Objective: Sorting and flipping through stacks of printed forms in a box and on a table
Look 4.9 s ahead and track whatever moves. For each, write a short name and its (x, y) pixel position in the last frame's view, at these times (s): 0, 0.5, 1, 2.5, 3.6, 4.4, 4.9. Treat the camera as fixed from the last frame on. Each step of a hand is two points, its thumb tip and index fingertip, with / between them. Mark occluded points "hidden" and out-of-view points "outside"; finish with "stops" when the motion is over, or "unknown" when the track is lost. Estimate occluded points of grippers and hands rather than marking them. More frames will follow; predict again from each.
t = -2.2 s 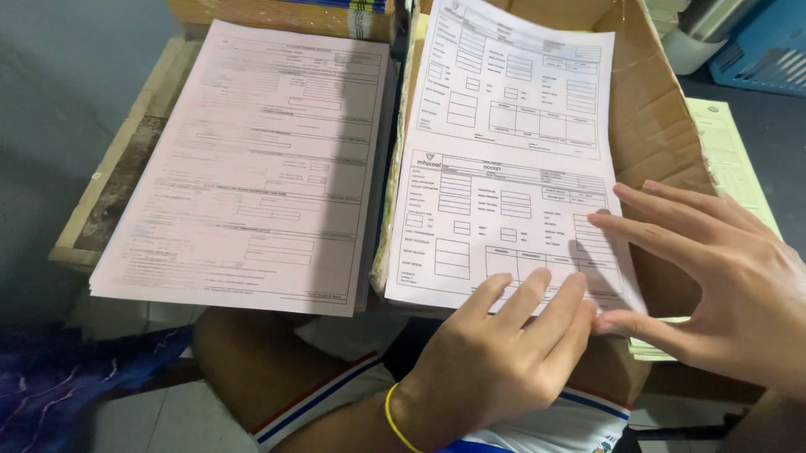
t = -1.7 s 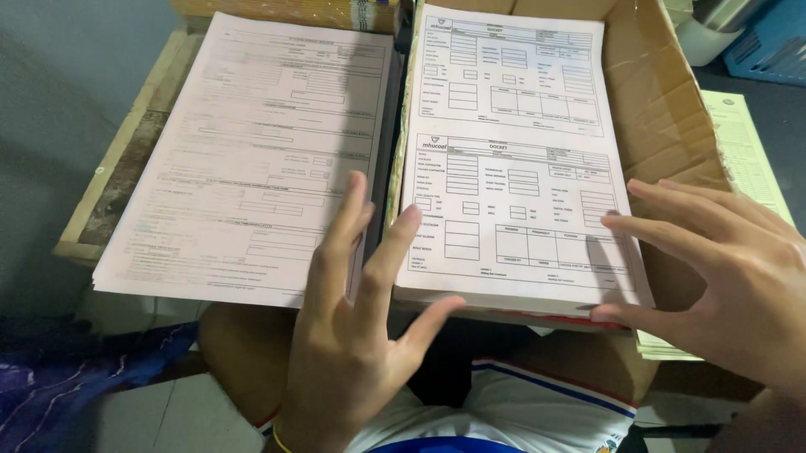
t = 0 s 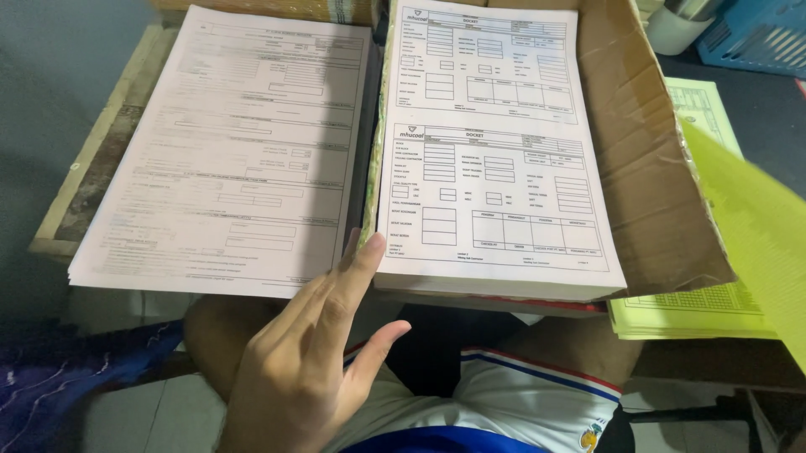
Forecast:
yellow checklist form: hidden (651, 157) (505, 182) (514, 158) stops
pink form with sections and boxes: (239, 145) (239, 145) (239, 145) (245, 164) (542, 163) (534, 191) (541, 201)
left hand: (412, 322)/(371, 250) (288, 336)/(284, 257) (285, 317)/(276, 266) (217, 268)/(172, 279) (613, 335)/(614, 319) (579, 355)/(574, 320) (483, 334)/(487, 330)

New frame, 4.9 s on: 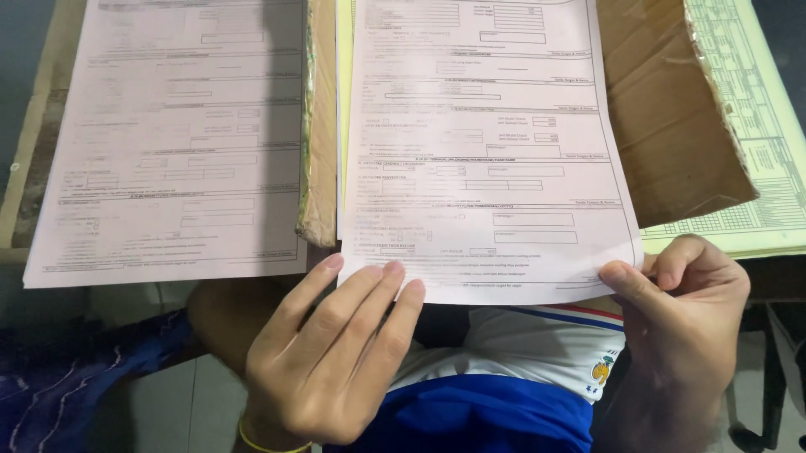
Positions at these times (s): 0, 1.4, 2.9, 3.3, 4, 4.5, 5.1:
pink form with sections and boxes: (479, 132) (412, 92) stops
yellow form with grid tables: (756, 132) (756, 132) (756, 132) (756, 132) (718, 120) (743, 117) (599, 82)
left hand: (408, 293)/(420, 287) (370, 238)/(288, 198) (391, 248)/(349, 203) (390, 248)/(354, 206) (394, 260)/(363, 216) (393, 258)/(355, 209) (392, 285)/(215, 233)
right hand: (608, 268)/(668, 292) (537, 245)/(691, 154) (616, 263)/(620, 252) (639, 264)/(620, 265) (719, 294)/(684, 243) (698, 309)/(671, 302) (647, 305)/(625, 282)

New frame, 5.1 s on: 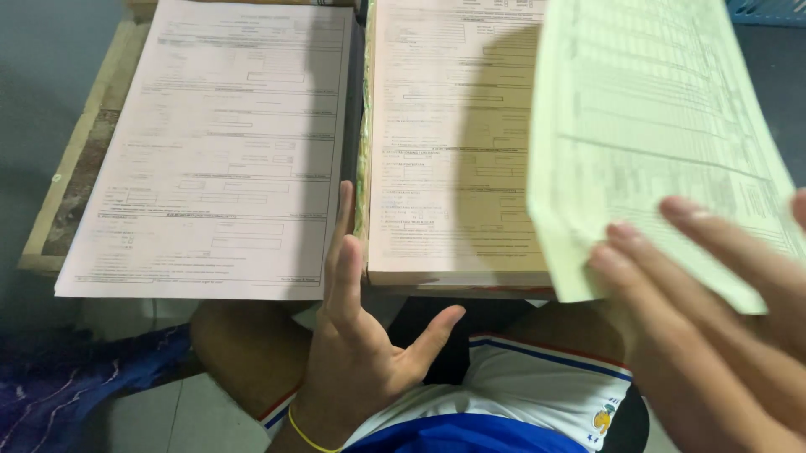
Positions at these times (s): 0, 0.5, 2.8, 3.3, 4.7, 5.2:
yellow form with grid tables: (649, 138) (509, 149) (437, 163) hidden hidden hidden
pink form with sections and boxes: (220, 145) (220, 145) (278, 140) (529, 135) (510, 122) (510, 122)
left hand: (462, 302)/(356, 242) (465, 342)/(326, 242) (335, 272)/(299, 292) (650, 397)/(647, 351) (430, 269)/(370, 234) (438, 273)/(381, 232)
right hand: (681, 341)/(658, 319) (495, 367)/(474, 272) (643, 328)/(612, 267) (634, 277)/(707, 164) (608, 295)/(719, 164) (676, 337)/(681, 280)

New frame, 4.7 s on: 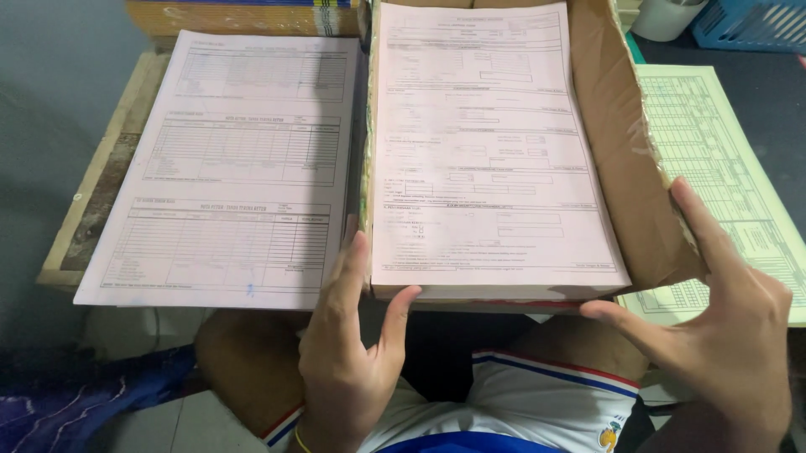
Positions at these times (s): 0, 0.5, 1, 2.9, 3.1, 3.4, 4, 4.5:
yellow form with grid tables: (718, 182) (718, 182) (725, 194) hidden (639, 160) (574, 157) (478, 165) (478, 165)
left hand: (416, 285)/(358, 252) (424, 290)/(368, 250) (419, 285)/(369, 248) (417, 291)/(368, 250) (425, 300)/(368, 253) (431, 355)/(364, 254) (453, 332)/(361, 251) (418, 288)/(360, 252)
right hand: (588, 311)/(683, 186) (659, 352)/(660, 296) (703, 333)/(681, 300) unknown

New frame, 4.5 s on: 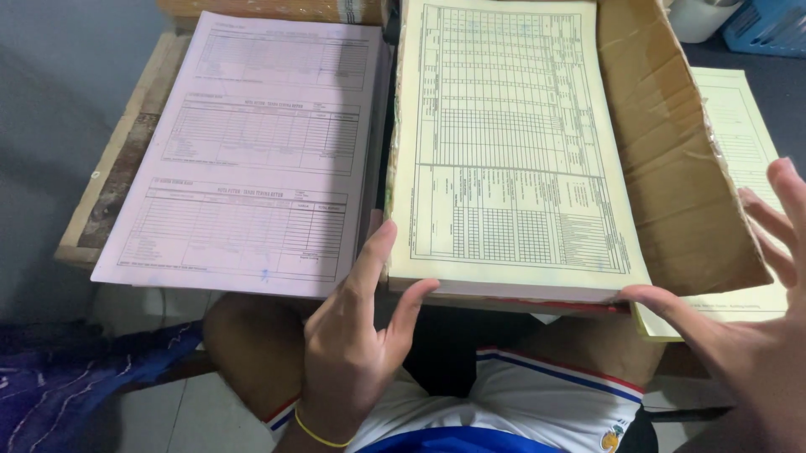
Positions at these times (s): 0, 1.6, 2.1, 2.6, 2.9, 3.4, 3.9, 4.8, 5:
pink form with three tables: (254, 151) (254, 151) (246, 165) (395, 202) (502, 175) (524, 178) (530, 144) stops
left hand: (434, 278)/(380, 237) (299, 303)/(269, 251) (284, 290)/(270, 273) (456, 351)/(462, 334) (607, 350)/(605, 330) (641, 341)/(647, 319) (480, 329)/(390, 285) (445, 292)/(394, 251) (446, 293)/(393, 250)

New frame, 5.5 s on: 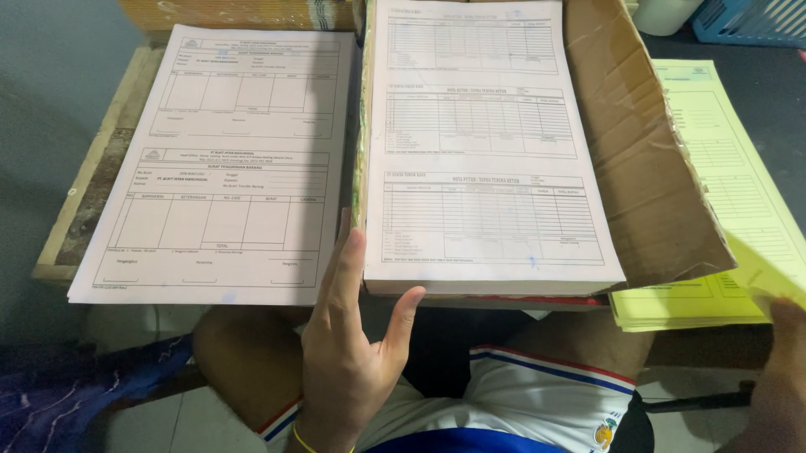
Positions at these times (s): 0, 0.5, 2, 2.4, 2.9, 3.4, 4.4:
yellow grading report form: (697, 166) (697, 157) (480, 143) stops
pink form with two tables: (227, 161) (227, 161) (227, 161) (227, 161) (227, 161) (227, 161) (180, 174)
left hand: (420, 288)/(355, 242) (421, 292)/(356, 248) (418, 293)/(341, 232) (414, 285)/(344, 230) (438, 301)/(336, 248) (295, 323)/(239, 258) (150, 285)/(88, 301)

